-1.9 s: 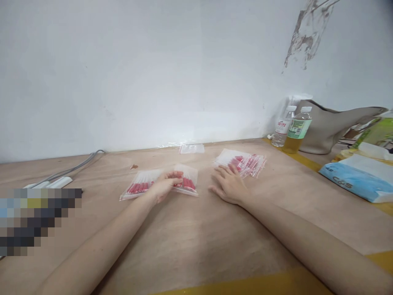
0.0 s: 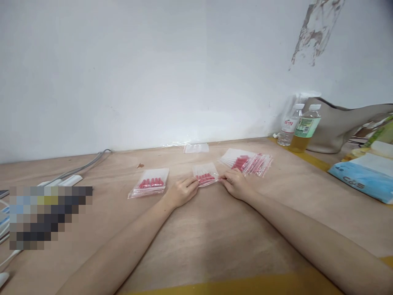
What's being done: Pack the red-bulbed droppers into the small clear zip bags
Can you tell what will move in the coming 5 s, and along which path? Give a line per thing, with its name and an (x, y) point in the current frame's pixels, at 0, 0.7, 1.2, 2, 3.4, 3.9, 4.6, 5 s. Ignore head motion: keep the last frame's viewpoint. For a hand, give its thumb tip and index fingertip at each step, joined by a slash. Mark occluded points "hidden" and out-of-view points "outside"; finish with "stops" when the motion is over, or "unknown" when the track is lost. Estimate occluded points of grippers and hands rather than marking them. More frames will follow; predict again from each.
clear zip bag of red droppers: (206, 175) (205, 175) (205, 175) (205, 177) (153, 179) stops
clear zip bag of red droppers: (236, 160) (236, 160) (236, 160) (236, 160) (205, 177) (206, 174) stops
left hand: (198, 188)/(202, 186) (195, 187)/(197, 189) (199, 188)/(202, 189) (196, 188)/(196, 189) (175, 201)/(180, 188) (206, 192)/(214, 181) (200, 184)/(204, 182) (198, 184)/(200, 187)
right hand: (220, 179)/(220, 182) (221, 180)/(223, 186) (205, 186)/(204, 188) (219, 181)/(221, 183) (209, 190)/(207, 173) (225, 181)/(220, 180) (224, 179)/(223, 181) (224, 179)/(224, 183)

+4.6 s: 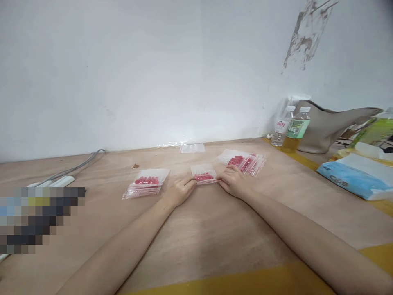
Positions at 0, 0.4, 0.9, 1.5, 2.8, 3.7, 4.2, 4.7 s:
clear zip bag of red droppers: (203, 174) (203, 175) (202, 173) (201, 175) (155, 173) (163, 170) stops
clear zip bag of red droppers: (233, 159) (233, 159) (233, 159) (233, 159) (210, 169) (200, 175) stops
left hand: (195, 183)/(199, 182) (194, 184)/(195, 187) (198, 183)/(199, 184) (195, 184)/(194, 187) (153, 173)/(156, 171) (196, 190)/(199, 183) (193, 186)/(193, 187) (194, 186)/(193, 186)
right hand: (219, 179)/(218, 181) (219, 179)/(219, 183) (203, 182)/(203, 184) (216, 178)/(217, 182) (209, 191)/(203, 177) (213, 180)/(211, 181) (215, 180)/(215, 182) (218, 179)/(214, 179)

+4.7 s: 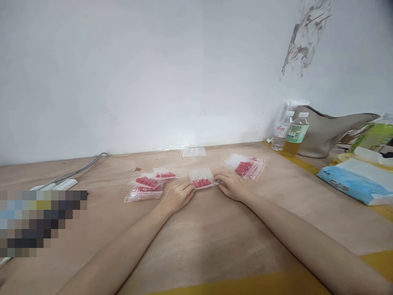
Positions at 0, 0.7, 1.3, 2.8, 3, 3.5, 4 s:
clear zip bag of red droppers: (201, 179) (199, 180) (202, 179) (203, 178) (204, 179) (202, 181) (190, 181)
left hand: (195, 189)/(195, 190) (208, 193)/(208, 196) (195, 190)/(196, 190) (197, 189)/(198, 190) (195, 189)/(194, 191) (193, 194)/(191, 195) (199, 198)/(197, 184)
right hand: (219, 183)/(215, 183) (209, 188)/(206, 191) (215, 192)/(211, 186) (206, 187)/(207, 190) (215, 185)/(215, 187) (215, 185)/(220, 187) (228, 173)/(231, 169)

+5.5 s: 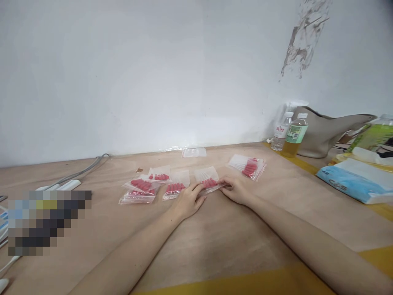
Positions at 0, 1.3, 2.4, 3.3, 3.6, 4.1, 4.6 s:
clear zip bag of red droppers: (208, 180) (207, 180) (206, 183) (180, 182) stops
clear zip bag of red droppers: (245, 166) (245, 166) (245, 166) (242, 165) (222, 177) (213, 183) (210, 181)
left hand: (204, 196)/(207, 188) (201, 191)/(201, 192) (200, 194)/(203, 187) (169, 192)/(176, 186) (192, 201)/(195, 192) (212, 198)/(215, 193) (205, 198)/(208, 192)
right hand: (224, 188)/(216, 185) (218, 187)/(217, 188) (221, 189)/(223, 191) (234, 179)/(234, 178) (219, 186)/(216, 181) (232, 195)/(219, 185) (223, 188)/(220, 190)

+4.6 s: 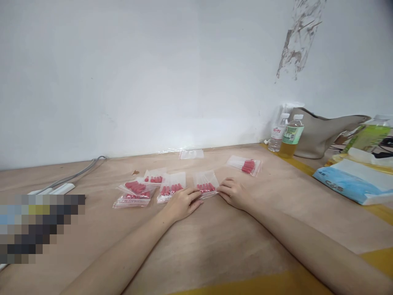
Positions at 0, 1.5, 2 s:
left hand: (201, 201)/(204, 194) (200, 195)/(200, 196) (197, 195)/(197, 199)
right hand: (219, 190)/(217, 193) (205, 193)/(206, 197) (219, 189)/(220, 193)

